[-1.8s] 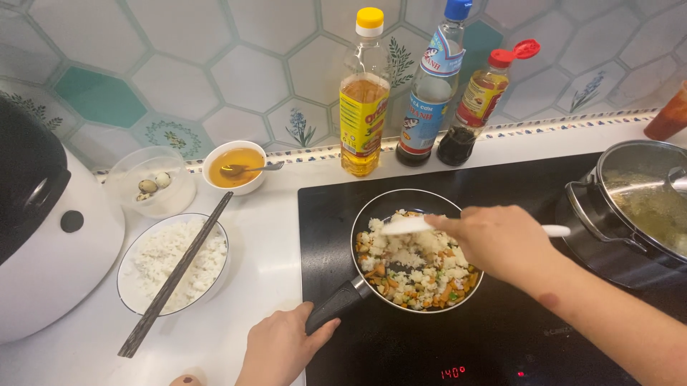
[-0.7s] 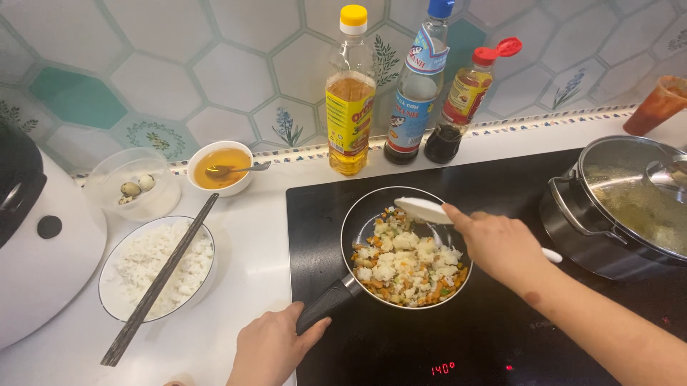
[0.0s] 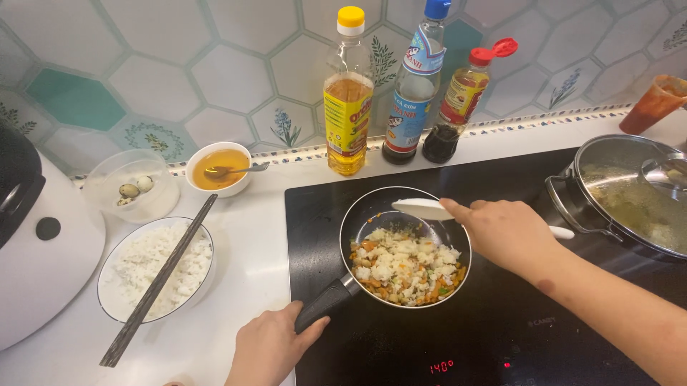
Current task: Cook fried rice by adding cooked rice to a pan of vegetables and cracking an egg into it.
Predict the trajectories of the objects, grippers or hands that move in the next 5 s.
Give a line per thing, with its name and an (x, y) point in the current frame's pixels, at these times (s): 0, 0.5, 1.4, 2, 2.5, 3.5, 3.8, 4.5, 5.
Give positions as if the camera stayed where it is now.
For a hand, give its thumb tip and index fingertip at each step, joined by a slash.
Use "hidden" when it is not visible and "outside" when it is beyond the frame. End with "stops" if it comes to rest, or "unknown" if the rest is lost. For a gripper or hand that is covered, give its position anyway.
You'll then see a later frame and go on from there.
white plastic rice paddle: (464, 217) (498, 241) (458, 252) (461, 250) (461, 232) (442, 253) (443, 252) (465, 252) (467, 269)
left hand: (324, 322)/(300, 320) (324, 321)/(298, 322) (327, 322)/(302, 321) (329, 325)/(302, 325) (332, 330)/(304, 332) (331, 331)/(303, 336) (332, 332)/(304, 331) stops
right hand: (475, 233)/(438, 205) (497, 248)/(481, 230) (456, 258)/(435, 236) (461, 260)/(435, 243) (452, 238)/(434, 215) (431, 252)/(421, 240) (434, 248)/(424, 239) (466, 257)/(437, 230) (465, 276)/(434, 245)

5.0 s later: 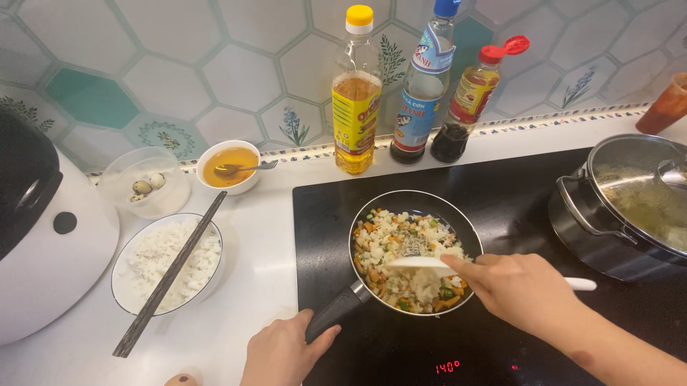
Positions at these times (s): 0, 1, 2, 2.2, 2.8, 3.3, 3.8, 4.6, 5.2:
white plastic rice paddle: (472, 271) (467, 272) (458, 269) (461, 267) (456, 249) (516, 254) (487, 252) (466, 242) (468, 251)
right hand: (470, 279)/(439, 247) (476, 290)/(427, 255) (464, 281)/(420, 252) (468, 282)/(421, 248) (459, 261)/(421, 231) (532, 265)/(482, 239) (498, 267)/(452, 236) (477, 256)/(434, 226) (483, 259)/(436, 231)

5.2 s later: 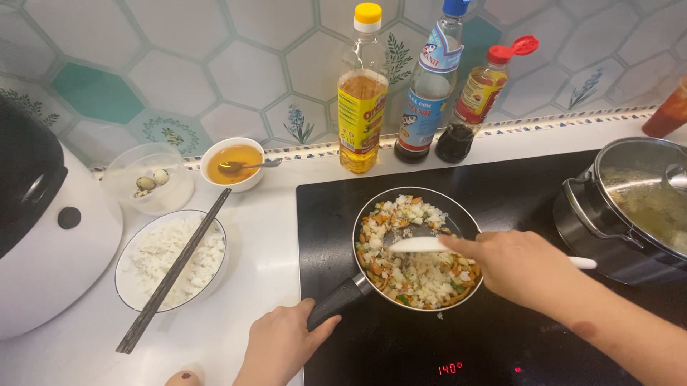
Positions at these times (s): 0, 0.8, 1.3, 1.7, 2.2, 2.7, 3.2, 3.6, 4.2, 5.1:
white plastic rice paddle: (472, 250) (492, 242) (468, 280) (463, 235) (493, 247) (504, 250) (483, 237) (475, 229) (489, 240) (476, 228)
left hand: (335, 321)/(308, 321) (337, 320)/(309, 322) (342, 323)/(309, 322) (344, 322)/(309, 322) (338, 320)/(312, 302) outside/(425, 361) outside/(417, 364) (373, 331)/(344, 309) (337, 316)/(317, 304) (333, 315)/(315, 304)
right hand: (488, 258)/(440, 229) (500, 253)/(464, 221) (478, 281)/(443, 248) (472, 244)/(441, 216) (499, 255)/(462, 225) (504, 252)/(481, 228) (478, 240)/(460, 216) (472, 236)/(452, 210) (502, 249)/(463, 216) (486, 241)/(453, 210)

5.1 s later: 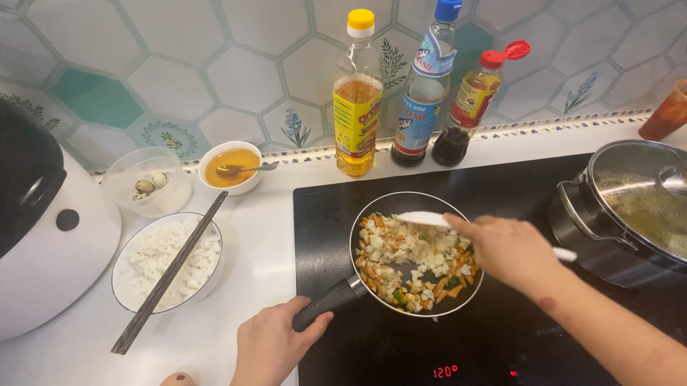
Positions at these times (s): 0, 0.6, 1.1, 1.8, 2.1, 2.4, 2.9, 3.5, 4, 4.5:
white plastic rice paddle: (470, 231) (458, 243) (455, 258) (452, 257) (443, 261) (488, 242) (478, 259) (471, 262) (485, 250) (487, 254)
brown chicken egg: (178, 381) (178, 381) (178, 381) (178, 381) (178, 381) (178, 381) (178, 381) (178, 381) (185, 384) (393, 287)
left hand: (328, 317)/(311, 306) (326, 316)/(309, 312) (388, 266)/(373, 246) (323, 295)/(305, 305) (325, 298)/(304, 311) (324, 299)/(304, 313) (323, 298)/(305, 311) (290, 313)/(282, 318) outside/(188, 360) (401, 307)/(381, 253)
right hand: (480, 244)/(447, 213) (468, 257)/(423, 229) (454, 261)/(435, 235) (450, 260)/(432, 238) (442, 257)/(429, 238) (481, 241)/(461, 221) (487, 265)/(454, 234) (479, 283)/(443, 253) (495, 263)/(468, 243) (455, 281)/(445, 247)

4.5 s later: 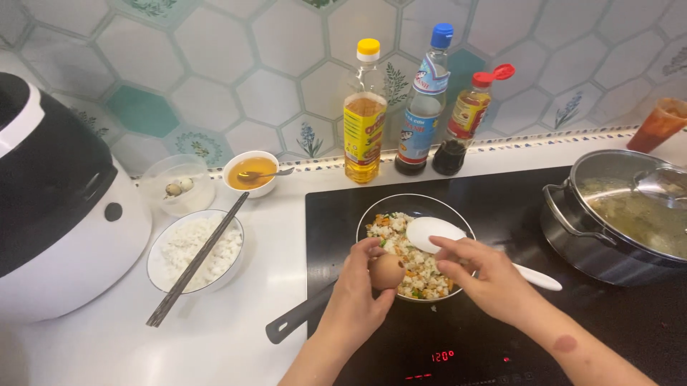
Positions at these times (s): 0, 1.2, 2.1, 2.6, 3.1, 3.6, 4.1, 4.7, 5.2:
brown chicken egg: (386, 271) (466, 271) (413, 237) (411, 232) (410, 232) (409, 232) (407, 231) stops
left hand: (393, 289)/(376, 241) (344, 298)/(327, 283) (416, 251)/(414, 226) (412, 247)/(406, 221) (412, 255)/(403, 218) (411, 254)/(403, 217) (409, 249)/(402, 217) (401, 247)/(400, 218) (401, 242)/(396, 219)
right hand: (442, 269)/(434, 240) (460, 289)/(462, 256) (421, 248)/(410, 230) (416, 242)/(407, 224) (412, 241)/(408, 224) (411, 241)/(412, 224) (410, 243)/(413, 221) (414, 245)/(409, 221) (405, 242)/(406, 215)

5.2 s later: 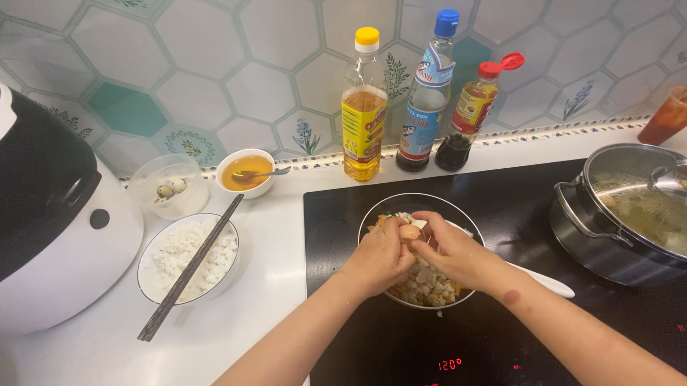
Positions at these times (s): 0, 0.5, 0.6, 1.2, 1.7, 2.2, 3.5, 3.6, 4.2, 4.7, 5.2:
brown chicken egg: (409, 233) (401, 234) (397, 236) (403, 238) (401, 237) (401, 232) (410, 239) (412, 236) (399, 205) (404, 219) (260, 230)
left hand: (407, 246)/(402, 222) (399, 242)/(391, 223) (394, 242)/(387, 224) (406, 246)/(397, 233) (410, 238)/(395, 233) (410, 233)/(394, 228) (396, 254)/(414, 227) (397, 251)/(418, 225) (403, 222)/(389, 195) (408, 221)/(397, 220) (249, 224)/(252, 222)
right hand: (412, 247)/(412, 217) (418, 246)/(426, 231) (425, 263)/(432, 253) (416, 240)/(414, 229) (411, 238)/(419, 236) (413, 228)/(420, 228) (437, 225)/(442, 224) (438, 224)/(443, 224) (440, 209)/(441, 208) (419, 216)/(420, 210) (267, 233)/(272, 219)

